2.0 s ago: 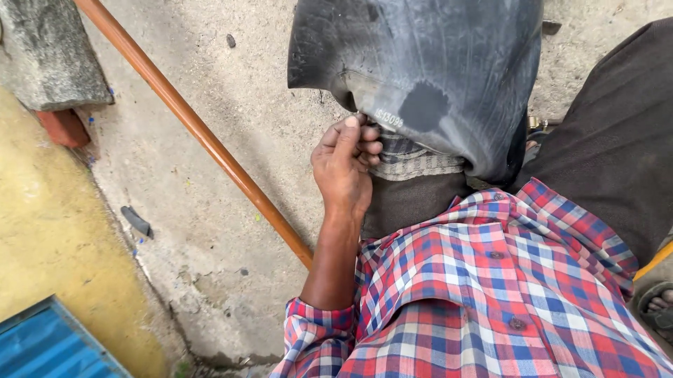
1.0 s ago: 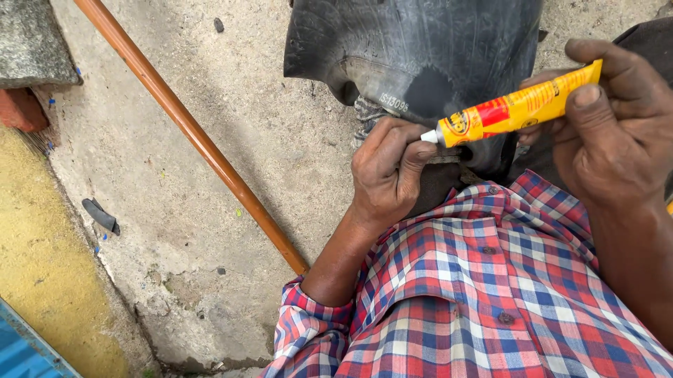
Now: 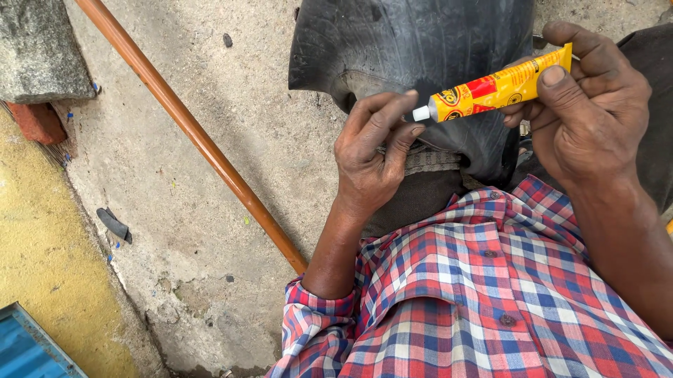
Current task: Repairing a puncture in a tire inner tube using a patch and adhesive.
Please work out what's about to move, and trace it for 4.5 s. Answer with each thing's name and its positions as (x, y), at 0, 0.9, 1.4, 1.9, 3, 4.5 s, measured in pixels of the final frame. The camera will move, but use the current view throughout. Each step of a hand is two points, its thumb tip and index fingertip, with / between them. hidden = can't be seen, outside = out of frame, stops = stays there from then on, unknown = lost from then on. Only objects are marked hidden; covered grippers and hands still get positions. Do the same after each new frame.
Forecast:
yellow adhesive tube: (501, 88) (496, 88) (493, 88) (500, 81) (488, 64) (505, 69)
small white cap: (421, 113) (425, 109) (422, 109) (411, 106) (395, 116) (393, 112)
left hand: (422, 128)/(416, 104) (433, 128)/(417, 91) (427, 119)/(422, 103) (415, 115)/(409, 102) (398, 125)/(392, 110) (389, 120)/(393, 111)
right hand: (550, 68)/(542, 42) (545, 66)/(533, 46) (544, 64)/(527, 52) (552, 61)/(543, 45) (532, 67)/(520, 53) (575, 46)/(549, 37)

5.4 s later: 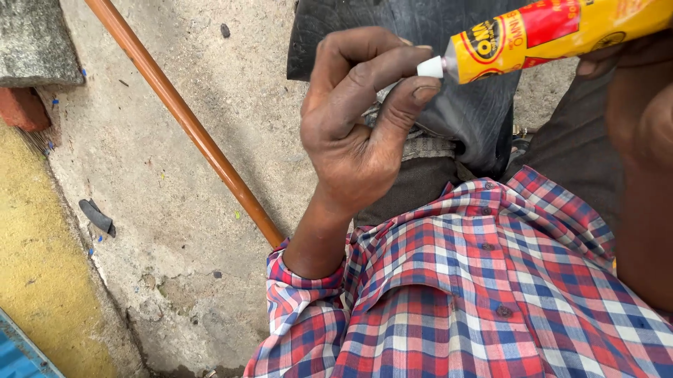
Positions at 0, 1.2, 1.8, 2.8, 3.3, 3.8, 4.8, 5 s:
yellow adhesive tube: (563, 25) (564, 45) (526, 74) outside outside hidden hidden hidden
small white cap: (430, 68) (451, 78) (438, 95) hidden hidden hidden hidden hidden
black rubber inner tube: (426, 26) (426, 26) (426, 26) (426, 26) (426, 26) (428, 42) (417, 37) (407, 45)
left hand: (434, 91)/(427, 59) (402, 87)/(403, 78) (445, 103)/(417, 74) (371, 116)/(380, 102) (383, 95)/(409, 85) (394, 87)/(434, 80) (387, 87)/(421, 94) (387, 87)/(418, 96)
right hand: (662, 64)/(621, 75) (662, 34)/(622, 37) (597, 48)/(580, 26) outside outside (572, 86)/(578, 63) (433, 141)/(434, 77) (433, 132)/(436, 70)

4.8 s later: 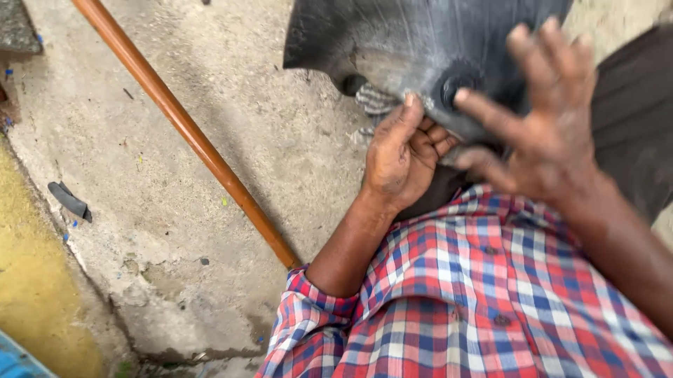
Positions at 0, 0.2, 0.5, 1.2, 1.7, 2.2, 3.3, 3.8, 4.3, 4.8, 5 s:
black rubber inner tube: (431, 42) (420, 51) (424, 49) (427, 46) (426, 48) (435, 50) (424, 52) (429, 48) (427, 48) (431, 58) (431, 49)
right hand: (450, 159)/(454, 92) (451, 151)/(456, 84) (447, 149)/(452, 86) (452, 149)/(463, 89) (452, 136)/(463, 84) (457, 164)/(466, 114) (451, 134)/(464, 76) (440, 149)/(446, 100) (458, 138)/(473, 92) (465, 162)/(476, 110) (465, 157)/(480, 100)

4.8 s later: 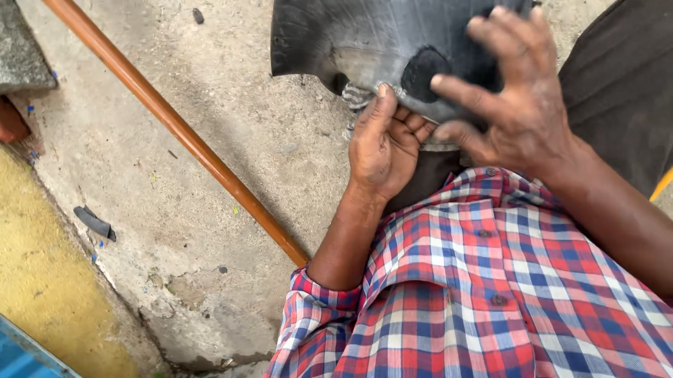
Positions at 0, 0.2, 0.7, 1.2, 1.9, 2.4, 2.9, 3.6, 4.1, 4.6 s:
black rubber inner tube: (400, 42) (398, 34) (399, 28) (401, 35) (403, 30) (402, 37) (398, 38) (409, 37) (416, 37) (408, 39)
left hand: (379, 90)/(415, 92) (377, 88)/(414, 85) (376, 86)/(411, 84) (383, 90)/(422, 88) (385, 87)/(413, 98) (385, 89)/(423, 90) (379, 90)/(418, 86) (389, 93)/(417, 104) (386, 92)/(422, 86) (386, 123)/(400, 98)
right hand: (437, 142)/(442, 88) (437, 136)/(445, 77) (419, 143)/(419, 84) (428, 120)/(439, 66) (414, 135)/(418, 90) (434, 133)/(445, 85) (437, 135)/(445, 85) (435, 137)/(444, 79) (442, 142)/(459, 92) unknown

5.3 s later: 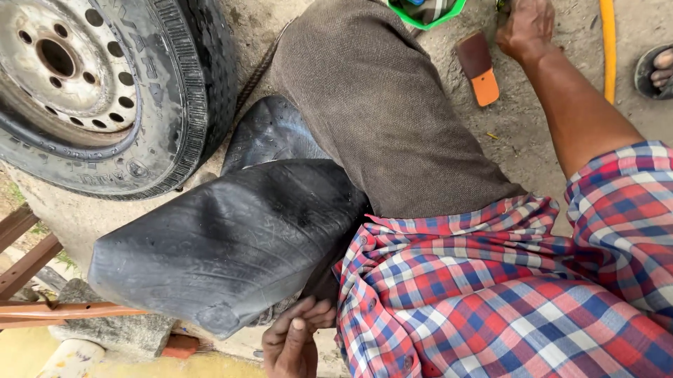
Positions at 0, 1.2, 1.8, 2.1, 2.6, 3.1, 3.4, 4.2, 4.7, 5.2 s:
round patch with foil backing: (503, 8) outside outside outside outside outside outside outside outside outside
left hand: (297, 321)/(307, 303) (292, 344)/(275, 325) (273, 346)/(272, 318) (282, 333)/(275, 310) (276, 312)/(269, 284) (269, 295)/(283, 285) (243, 341)/(244, 307) (294, 305)/(299, 294) (261, 316)/(270, 303) (255, 312)/(260, 301)
right hand: (516, 22)/(511, 12) (299, 313)/(297, 303) (287, 338)/(245, 311) (275, 299)/(262, 281) (298, 295)/(274, 262) (309, 292)/(295, 266) (332, 270)/(323, 243) (301, 273)/(284, 256) (299, 306)/(272, 279) (274, 308)/(241, 266)

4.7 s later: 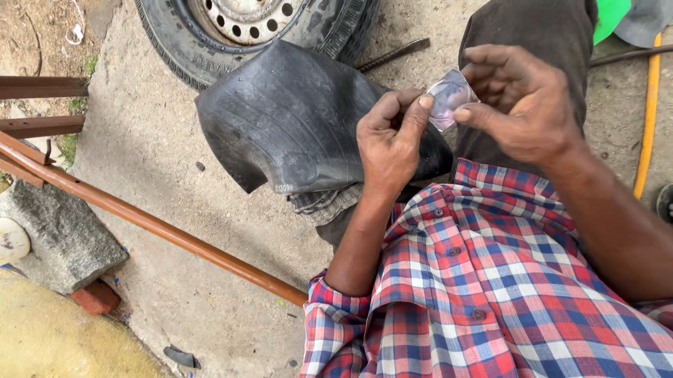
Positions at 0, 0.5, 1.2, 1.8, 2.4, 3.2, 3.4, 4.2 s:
round patch with foil backing: (450, 100) (446, 82) (429, 85) (423, 106) (451, 91) (436, 107) stops
left hand: (425, 96)/(429, 98) (419, 94)/(422, 94) (397, 95)/(400, 88) (425, 112)/(398, 63) (428, 113)/(416, 84) (434, 117)/(425, 101) (434, 118)/(426, 102) (440, 123)/(442, 118)
right hand: (465, 99)/(473, 55) (436, 99)/(448, 43) (445, 87)/(451, 47) (455, 90)/(453, 33) (459, 88)/(473, 39) (440, 130)/(450, 85) (446, 126)/(458, 76) (454, 110)/(466, 78)

